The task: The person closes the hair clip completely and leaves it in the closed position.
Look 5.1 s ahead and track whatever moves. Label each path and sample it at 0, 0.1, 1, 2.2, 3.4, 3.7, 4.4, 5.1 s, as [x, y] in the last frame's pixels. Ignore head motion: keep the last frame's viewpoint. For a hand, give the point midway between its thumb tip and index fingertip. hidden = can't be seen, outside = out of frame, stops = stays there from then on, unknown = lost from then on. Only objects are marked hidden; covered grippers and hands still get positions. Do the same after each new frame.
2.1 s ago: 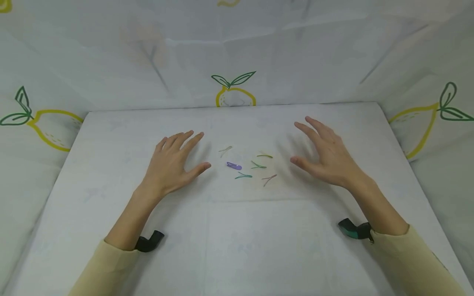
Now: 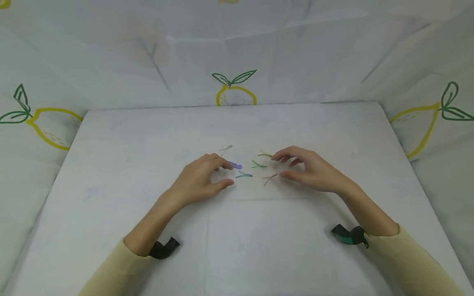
left hand: [237, 177] [239, 178] [253, 186] [264, 186] [270, 185] stops
right hand: [283, 168] [282, 169] [278, 174] [278, 177] stops

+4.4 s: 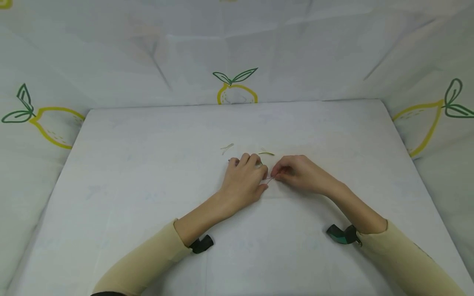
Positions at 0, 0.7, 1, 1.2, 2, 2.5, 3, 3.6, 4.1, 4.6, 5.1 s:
left hand: [271, 183] [269, 182] [266, 180] [265, 178] stops

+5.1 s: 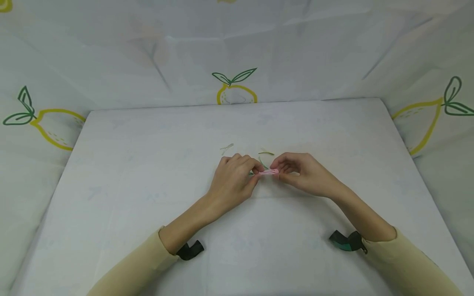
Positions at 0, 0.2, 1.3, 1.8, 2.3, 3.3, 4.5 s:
pink snap hair clip: [270, 172] [270, 172] [270, 175] [270, 176] [270, 179] stops
right hand: [280, 175] [281, 174] [283, 178] [284, 179] [282, 181] [280, 184] [279, 184]

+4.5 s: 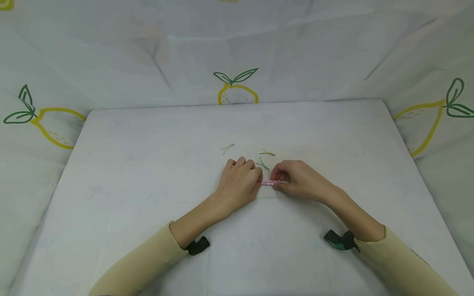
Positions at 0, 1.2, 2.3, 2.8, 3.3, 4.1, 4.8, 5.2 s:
left hand: [265, 183] [264, 184] [264, 185] [258, 178] [251, 175] [247, 174] stops
right hand: [280, 185] [281, 185] [277, 180] [273, 176] [266, 174] [257, 174] stops

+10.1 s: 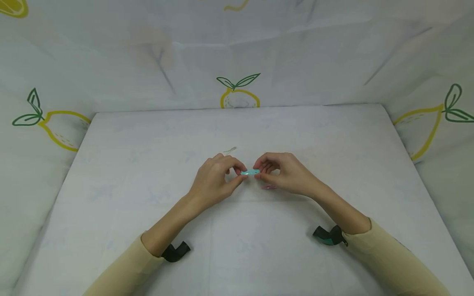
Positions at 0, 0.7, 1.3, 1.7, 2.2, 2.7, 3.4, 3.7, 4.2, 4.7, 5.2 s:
turquoise snap hair clip: [250, 173] [250, 173] [251, 179] [251, 183] [250, 186] stops
left hand: [250, 175] [249, 177] [247, 183] [246, 188] [246, 191] stops
right hand: [262, 176] [263, 178] [264, 182] [263, 186] [262, 188] [261, 189] [261, 190] [262, 189] [261, 190] stops

